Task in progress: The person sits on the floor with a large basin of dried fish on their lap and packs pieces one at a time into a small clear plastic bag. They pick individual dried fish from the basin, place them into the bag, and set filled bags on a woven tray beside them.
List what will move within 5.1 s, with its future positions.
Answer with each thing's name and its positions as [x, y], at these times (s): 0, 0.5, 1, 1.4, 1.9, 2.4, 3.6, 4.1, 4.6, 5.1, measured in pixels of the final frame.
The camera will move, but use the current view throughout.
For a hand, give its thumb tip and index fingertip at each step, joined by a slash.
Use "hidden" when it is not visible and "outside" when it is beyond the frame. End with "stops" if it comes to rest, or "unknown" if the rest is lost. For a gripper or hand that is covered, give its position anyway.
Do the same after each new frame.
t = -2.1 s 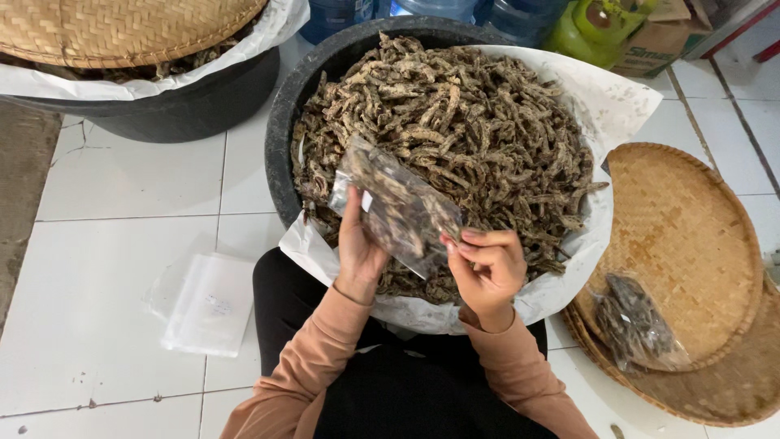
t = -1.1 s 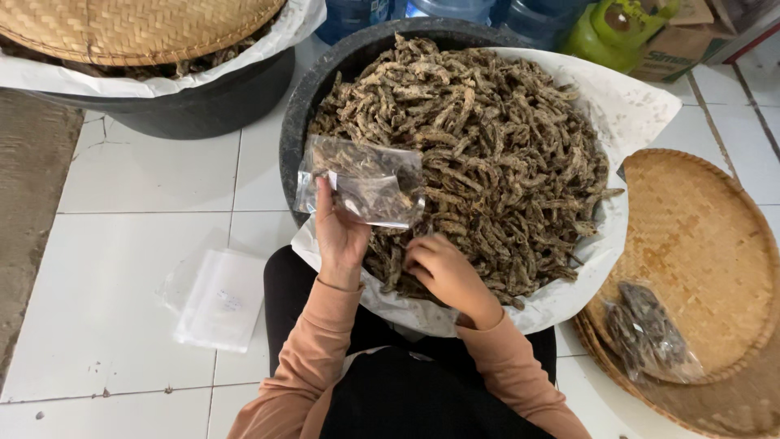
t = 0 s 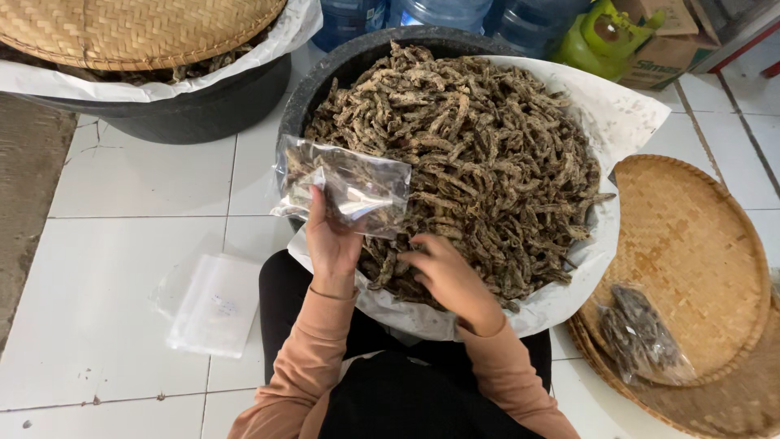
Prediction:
clear plastic bag of dried fish: [344, 187] [359, 193] [387, 199] [521, 181] [717, 303] [692, 352] stops
clear plastic bag with white label: hidden hidden hidden hidden hidden hidden [221, 236] [485, 280] [492, 282] [455, 190]
small dried fish: hidden [484, 258] [426, 224] hidden hidden hidden hidden hidden hidden hidden
left hand: [311, 190]/[333, 175] [321, 194]/[343, 174] [364, 198]/[394, 191] [527, 235]/[536, 226] [298, 165]/[276, 141] unknown
right hand: [419, 269]/[408, 251] [476, 252]/[487, 248] [431, 246]/[429, 227] [531, 245]/[542, 212] [687, 307]/[727, 295] [705, 369]/[723, 363] [584, 254]/[594, 252] [569, 254]/[572, 220] [547, 237]/[557, 208] [478, 282]/[473, 261]

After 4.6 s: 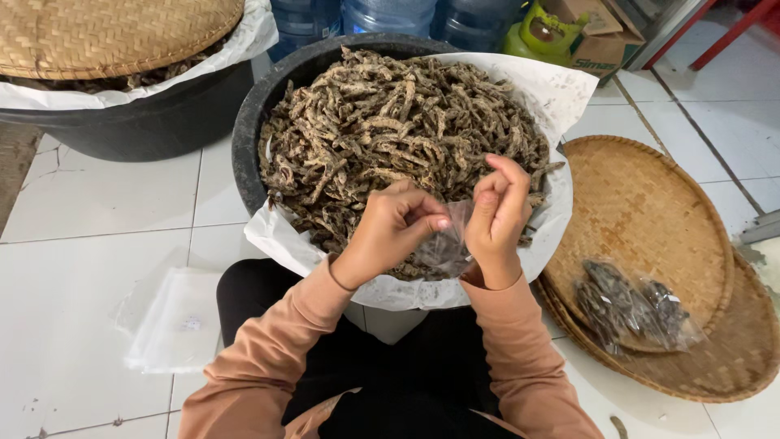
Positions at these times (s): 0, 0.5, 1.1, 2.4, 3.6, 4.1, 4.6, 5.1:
clear plastic bag with white label: [448, 239] [405, 156] [426, 187] [356, 104] [369, 145] [321, 139] [342, 151] [347, 150]
handful of dried fish: hidden hidden hidden hidden [400, 114] [339, 120] [333, 157] [329, 161]
left hand: [443, 218]/[433, 217] [407, 166]/[396, 160] [429, 266]/[389, 189] [301, 103]/[331, 94] [320, 151]/[357, 136] [277, 150]/[307, 133] [284, 153]/[318, 137] [287, 157]/[321, 142]
right hand: [492, 184]/[498, 158] [434, 238]/[425, 215] [426, 239]/[437, 191] [408, 176]/[396, 143] [412, 105]/[395, 91] [411, 131]/[409, 113] [398, 189]/[413, 139] [443, 156]/[445, 149]

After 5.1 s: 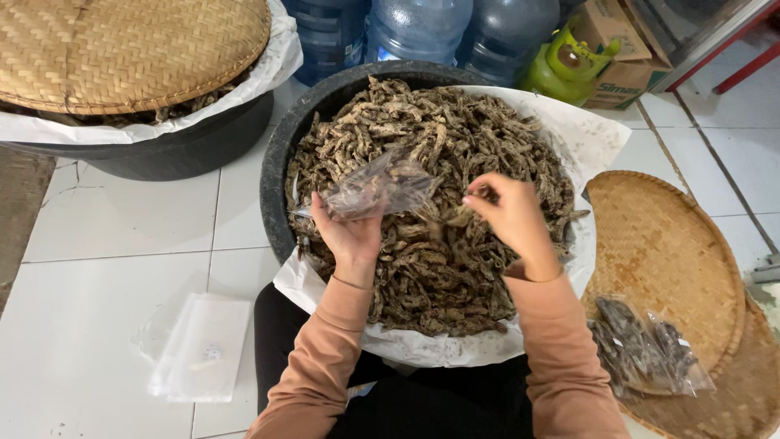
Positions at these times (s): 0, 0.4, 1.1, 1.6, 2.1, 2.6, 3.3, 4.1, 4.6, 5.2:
clear plastic bag with white label: [372, 189] [378, 187] [380, 185] [390, 200] [377, 212] [365, 201] [380, 191] [375, 196] [374, 193] [370, 192]
bunch of long dried fish: [463, 212] [517, 130] [437, 156] [414, 191] [384, 214] [395, 233] [403, 218] [404, 218] [394, 221] [385, 200]
left hand: [313, 197]/[345, 178] [319, 200]/[353, 180] [329, 201]/[364, 182] [344, 197]/[385, 181] [317, 192]/[354, 180] [312, 195]/[339, 167] [345, 187]/[363, 176] [328, 181]/[340, 176] [335, 185]/[353, 178] [334, 185]/[352, 179]
right hand: [469, 201]/[471, 194] [557, 129]/[579, 117] [466, 164]/[483, 153] [437, 186]/[444, 171] [421, 230]/[420, 224] [409, 253]/[426, 231] [427, 225]/[433, 217] [424, 234]/[431, 232] [431, 233]/[405, 205] [443, 213]/[445, 205]

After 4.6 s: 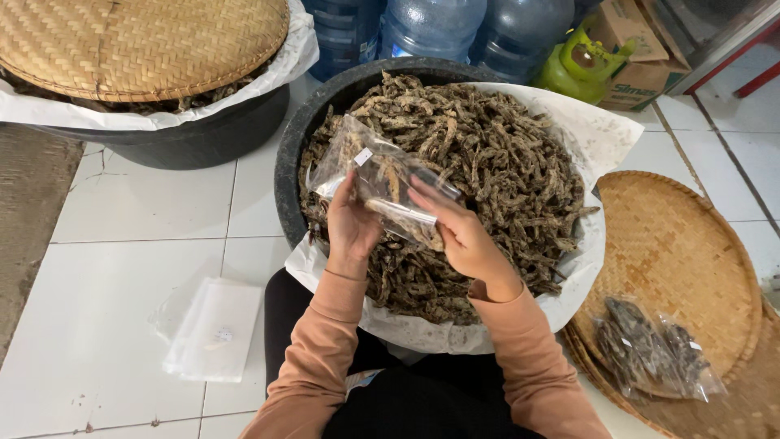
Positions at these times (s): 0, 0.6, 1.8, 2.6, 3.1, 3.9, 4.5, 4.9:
clear plastic bag with white label: [384, 183] [379, 181] [363, 182] [359, 205] [371, 207] [365, 208] [363, 200] [359, 191]
bunch of long dried fish: [402, 211] [394, 191] [374, 200] [352, 214] [358, 219] [356, 218] [354, 196] [346, 192]
left hand: [346, 175]/[364, 169] [345, 175]/[363, 170] [331, 182]/[331, 167] [300, 184]/[317, 177] [307, 195]/[323, 185] [303, 192]/[328, 182] [322, 190]/[316, 187] [314, 189]/[331, 174]
right hand: [438, 222]/[414, 194] [451, 202]/[453, 193] [410, 225]/[406, 215] [372, 244]/[362, 227] [381, 243]/[385, 236] [375, 254]/[375, 248] [398, 227]/[386, 219] [431, 208]/[436, 188]

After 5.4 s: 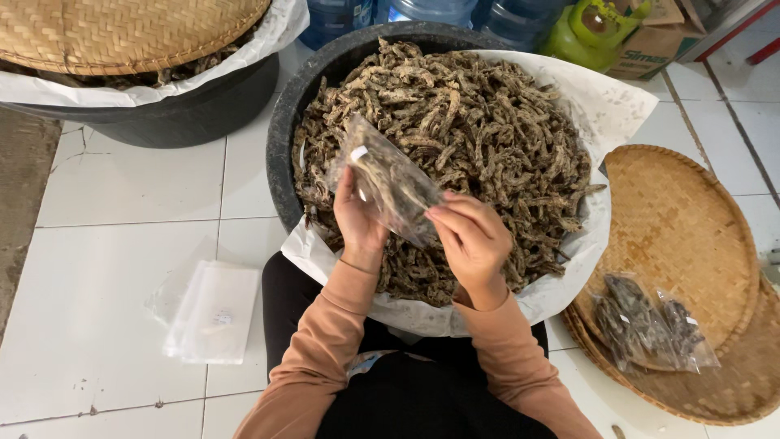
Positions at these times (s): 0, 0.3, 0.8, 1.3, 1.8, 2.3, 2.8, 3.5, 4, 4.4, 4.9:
clear plastic bag with white label: [388, 180] [392, 180] [376, 173] [363, 164] [387, 170] [365, 166] [393, 177] [478, 181] [693, 278] [661, 320] [658, 320]
thin dried fish: hidden hidden hidden [469, 191] [416, 176] hidden hidden hidden hidden hidden hidden
long dried fish: hidden hidden hidden hidden hidden [431, 189] [463, 202] hidden hidden hidden hidden
left hand: [346, 171]/[365, 161] [353, 175]/[367, 167] [330, 169]/[348, 158] [314, 165]/[336, 145] [344, 162]/[362, 149] [323, 164]/[343, 150] [350, 173]/[372, 155] [458, 171]/[485, 169] [599, 252]/[598, 244] [273, 187]/[247, 172] [248, 284]/[184, 285]
right hand: [434, 211]/[442, 209] [436, 196]/[450, 194] [450, 198]/[447, 178] [472, 197]/[472, 193] [448, 195]/[434, 179] [428, 198]/[435, 184] [481, 231]/[498, 224] [510, 241]/[514, 204] [666, 300]/[700, 274] [702, 311]/[685, 302] [670, 325]/[666, 317]

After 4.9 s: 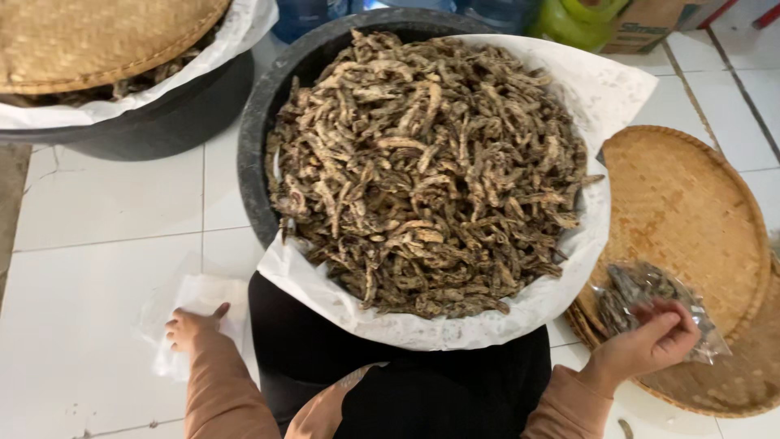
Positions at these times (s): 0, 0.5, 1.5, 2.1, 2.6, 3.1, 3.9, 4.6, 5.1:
clear plastic bag with white label: hidden [191, 316] [387, 231] [360, 203] [325, 203] [332, 194] [326, 187] [339, 178] [356, 180]
handful of dried fish: hidden hidden hidden hidden hidden hidden hidden [478, 150] [431, 133]
left hand: [236, 297]/[170, 302] [173, 270]/[164, 273] [428, 276]/[381, 218] [353, 314]/[310, 253] [314, 241]/[336, 163] [301, 179]/[266, 132] [254, 186]/[276, 171] [270, 189]/[299, 168] [299, 196]/[338, 169]
right hand: [677, 320]/[672, 312] [564, 249]/[570, 240] [452, 248]/[428, 229] [391, 284]/[379, 245] [370, 268]/[357, 221] [386, 251]/[364, 218] [421, 225]/[419, 211] [466, 144]/[470, 112] [442, 120]/[453, 95]

